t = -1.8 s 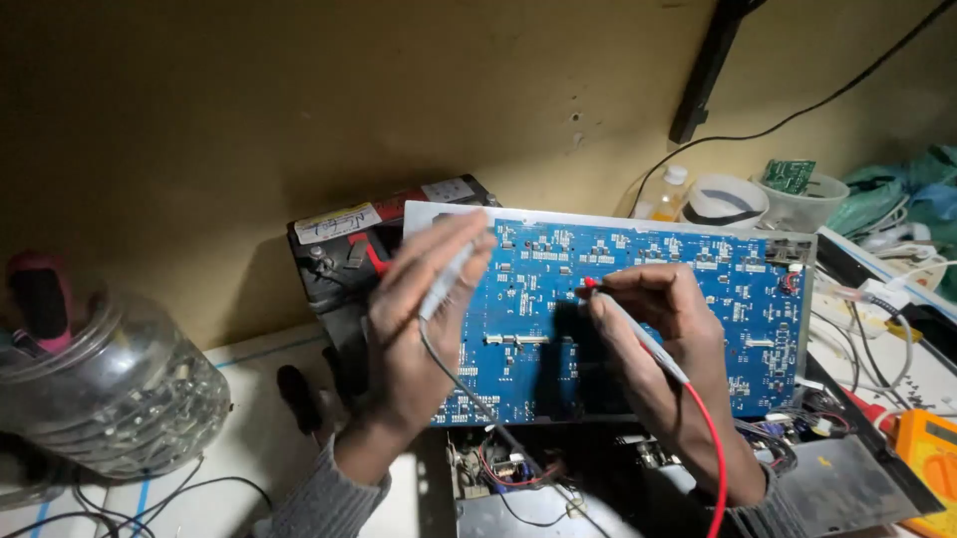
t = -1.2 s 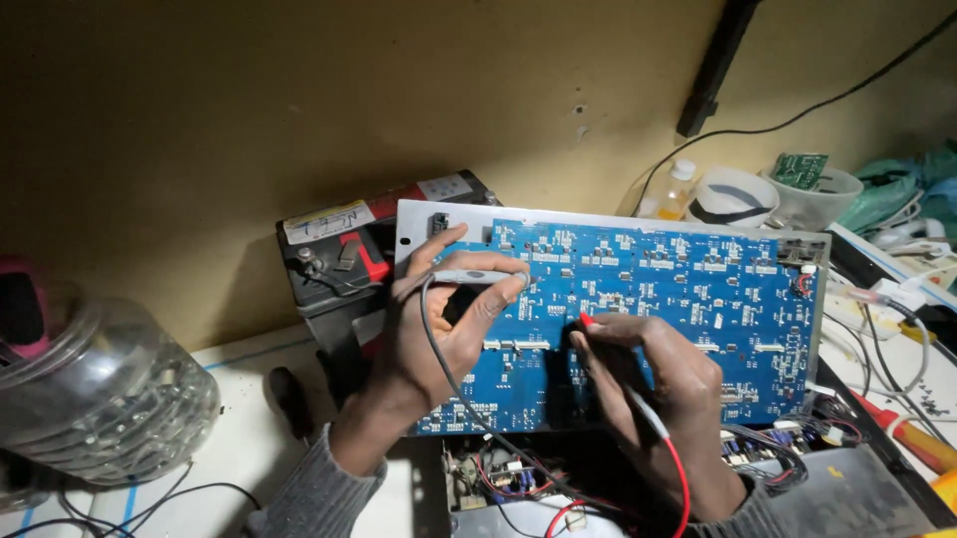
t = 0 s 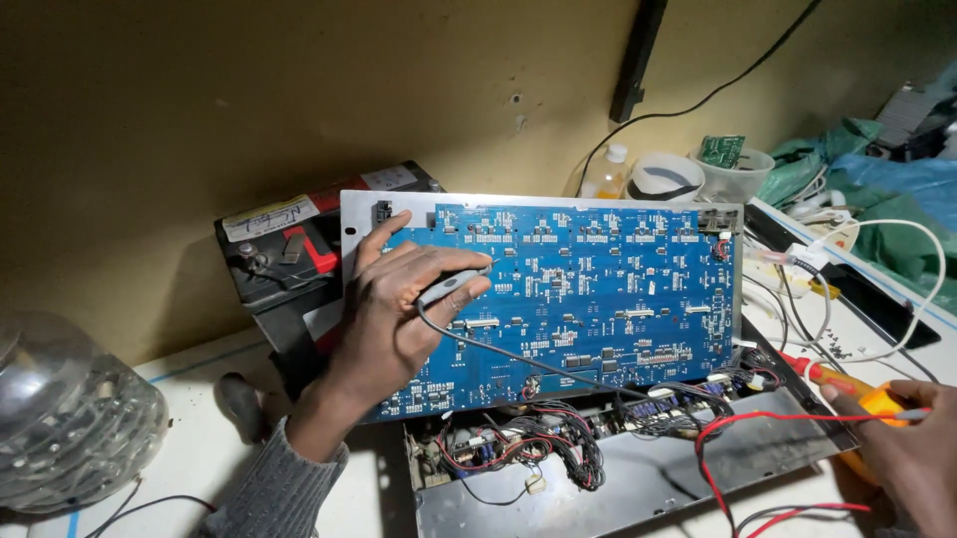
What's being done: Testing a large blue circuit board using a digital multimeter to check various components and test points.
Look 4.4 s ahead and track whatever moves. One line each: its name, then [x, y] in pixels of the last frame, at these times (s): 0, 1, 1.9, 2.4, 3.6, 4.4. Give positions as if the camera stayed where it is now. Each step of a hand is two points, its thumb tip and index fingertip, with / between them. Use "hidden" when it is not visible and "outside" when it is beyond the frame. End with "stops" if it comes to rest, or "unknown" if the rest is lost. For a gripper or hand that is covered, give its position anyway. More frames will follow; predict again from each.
yellow digital multimeter: [876, 421] [655, 337] [670, 345] stops
grey test probe with red tip and red lead: [915, 414] [697, 366] [547, 360] [525, 315] [515, 313] [517, 318]
grey test probe with black lead: [453, 284] [432, 273] [435, 290] [432, 289] [434, 280] [434, 278]
left hand: [483, 284]/[492, 274] [467, 274]/[477, 274] [473, 286]/[476, 287] [473, 286]/[478, 286] [474, 279]/[474, 280] [475, 280]/[477, 278]
right hand: [830, 380]/[895, 393] [628, 361]/[673, 310] [568, 369]/[560, 371] [533, 355]/[512, 325] [524, 377]/[519, 313] [503, 389]/[505, 318]

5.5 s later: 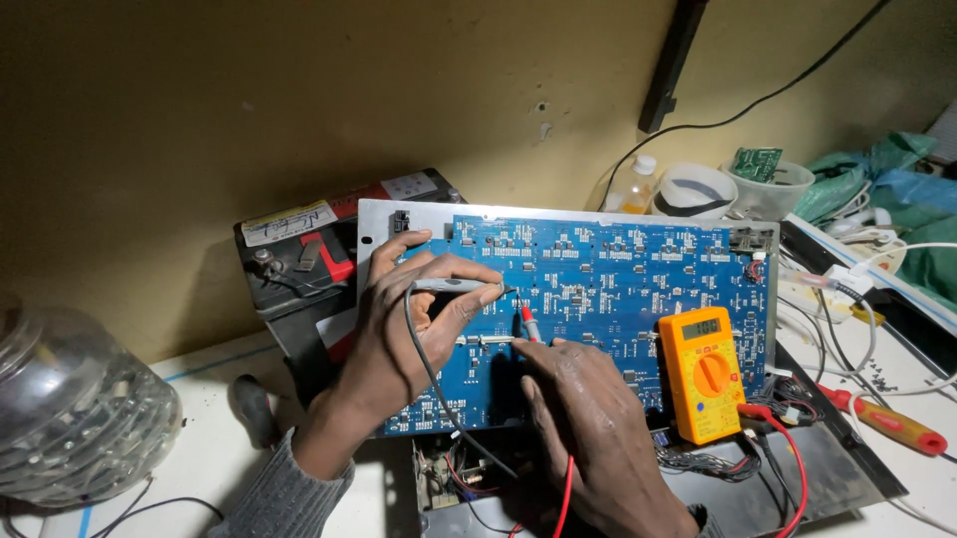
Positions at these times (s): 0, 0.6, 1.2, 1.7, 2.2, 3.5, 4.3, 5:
grey test probe with red tip and red lead: [534, 333] [534, 333] [535, 334] [536, 334] [531, 323] [480, 342] stops
grey test probe with black lead: [453, 285] [458, 290] [457, 292] [461, 293] [380, 282] [372, 294] [378, 295] [382, 299]
left hand: [497, 289]/[498, 290] [498, 292]/[499, 296] [499, 295]/[501, 297] [503, 292]/[502, 295] [416, 269]/[438, 262] [413, 287]/[423, 296] [419, 289]/[428, 299] [426, 289]/[435, 302]
right hand: [528, 390]/[516, 342] [533, 407]/[518, 353] [546, 437]/[512, 366] [530, 389]/[511, 366] [544, 382]/[514, 339] [477, 395]/[461, 369] [485, 429]/[468, 365] [470, 406]/[463, 377]

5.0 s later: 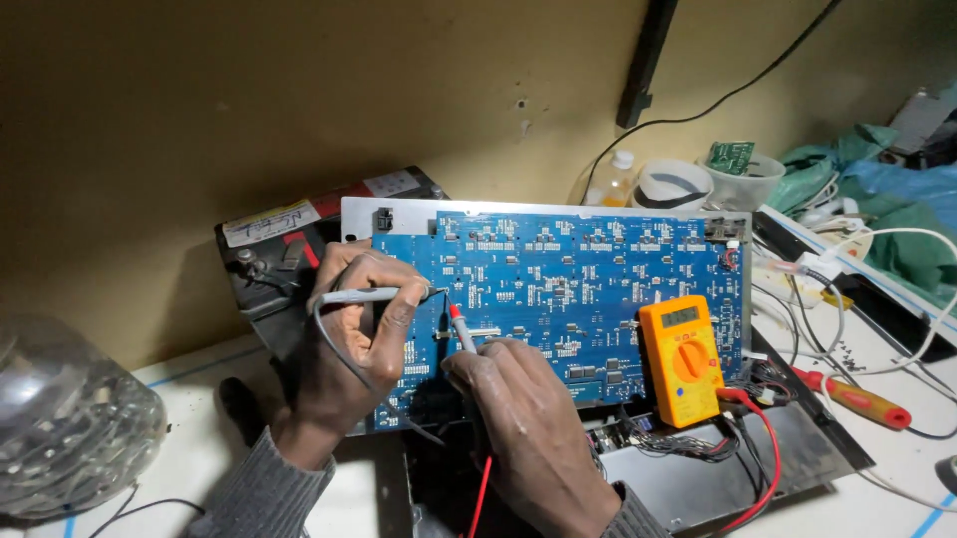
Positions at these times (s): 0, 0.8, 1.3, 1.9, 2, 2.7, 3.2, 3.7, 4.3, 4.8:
grey test probe with red tip and red lead: [465, 338] [469, 339] [477, 334] [473, 335] [471, 334] [467, 339] [431, 361] stops
grey test probe with black lead: [368, 294] [368, 284] [366, 284] [368, 284] [368, 283] [303, 314] [317, 311] stops
left hand: [411, 283]/[420, 295] [412, 281]/[414, 290] [411, 282]/[415, 291] [409, 284]/[417, 294] [411, 285]/[416, 293] [354, 309]/[369, 305] [363, 306]/[377, 308] stops
right hand: [458, 397]/[451, 369] [475, 405]/[458, 371] [478, 375]/[463, 361] [476, 376]/[458, 369] [475, 375]/[457, 369] [472, 415]/[446, 367] [480, 473]/[410, 398] [476, 473]/[412, 399] [427, 415]/[408, 391] [437, 408]/[411, 388]

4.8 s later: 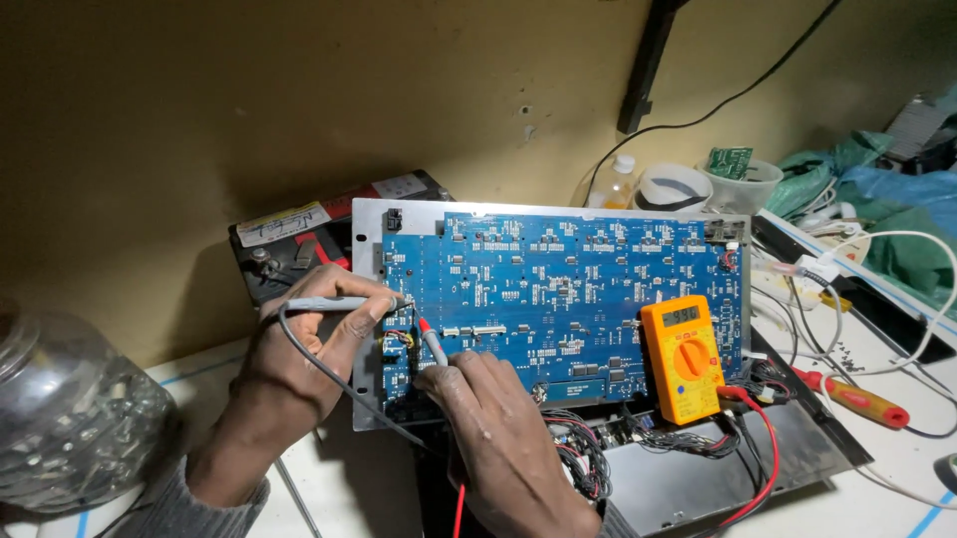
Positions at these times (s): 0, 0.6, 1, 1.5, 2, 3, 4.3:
right hand: [446, 400]/[420, 381] [476, 479]/[424, 390] [481, 469]/[424, 396] [434, 412]/[416, 389] [447, 408]/[416, 389] [444, 411]/[415, 389] [477, 476]/[429, 411]

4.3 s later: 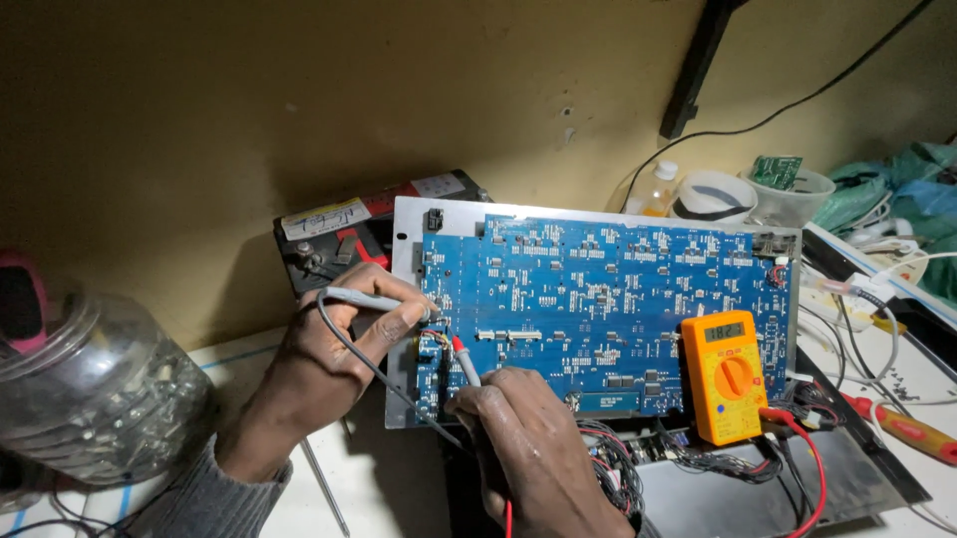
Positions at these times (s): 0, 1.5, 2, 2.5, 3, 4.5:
grey test probe with red tip and red lead: [468, 369] [475, 371] [474, 370] [472, 369] [472, 366] [587, 394]
grey test probe with black lead: [368, 300] [370, 297] [372, 298] [372, 301] [373, 301] [425, 398]
left hand: [416, 305]/[425, 316] [418, 302]/[425, 315] [422, 303]/[426, 318] [421, 304]/[427, 317] [421, 304]/[424, 317] [474, 387]/[482, 361]
right hand: [507, 480]/[461, 411] [513, 462]/[463, 414] [502, 452]/[463, 413] [518, 490]/[462, 408] [488, 460]/[456, 403] [592, 424]/[587, 389]

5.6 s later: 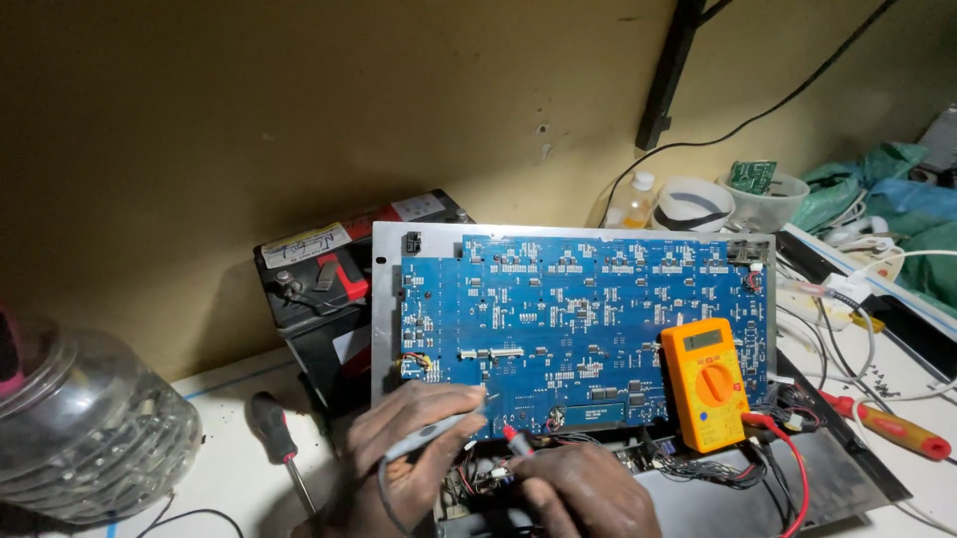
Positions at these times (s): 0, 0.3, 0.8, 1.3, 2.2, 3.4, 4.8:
grey test probe with red tip and red lead: [522, 447] [579, 391] [560, 403] stops
grey test probe with black lead: [426, 433] [508, 343] [507, 330] [509, 331] stops
left hand: [481, 419]/[480, 402] [546, 346]/[540, 340] [536, 339]/[535, 343] [538, 341]/[536, 347] [531, 342]/[542, 339] [536, 342]/[535, 347] [532, 338]/[534, 353]
right hand: [531, 477]/[512, 470] [570, 437]/[549, 416] [549, 445]/[537, 430] stops

